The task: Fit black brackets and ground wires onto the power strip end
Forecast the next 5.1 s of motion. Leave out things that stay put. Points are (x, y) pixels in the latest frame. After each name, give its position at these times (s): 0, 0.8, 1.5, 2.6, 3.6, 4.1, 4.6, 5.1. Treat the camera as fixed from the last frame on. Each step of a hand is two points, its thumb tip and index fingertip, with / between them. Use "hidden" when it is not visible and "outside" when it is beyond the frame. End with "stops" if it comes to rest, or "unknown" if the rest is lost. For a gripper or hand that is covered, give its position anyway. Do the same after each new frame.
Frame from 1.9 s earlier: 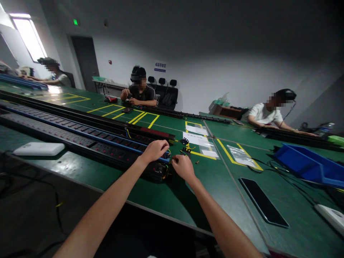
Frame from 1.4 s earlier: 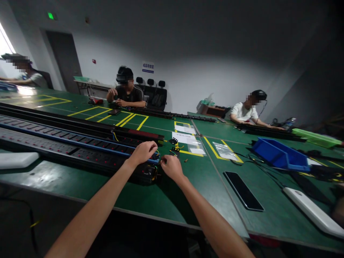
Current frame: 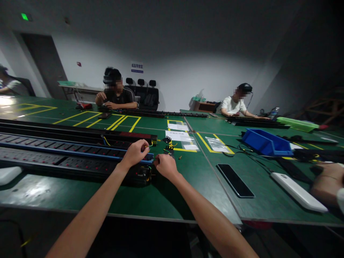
right hand: (157, 161)/(157, 162) (159, 161)/(158, 161) (157, 163)/(156, 164) (155, 150)/(153, 155) (157, 148)/(155, 152) stops

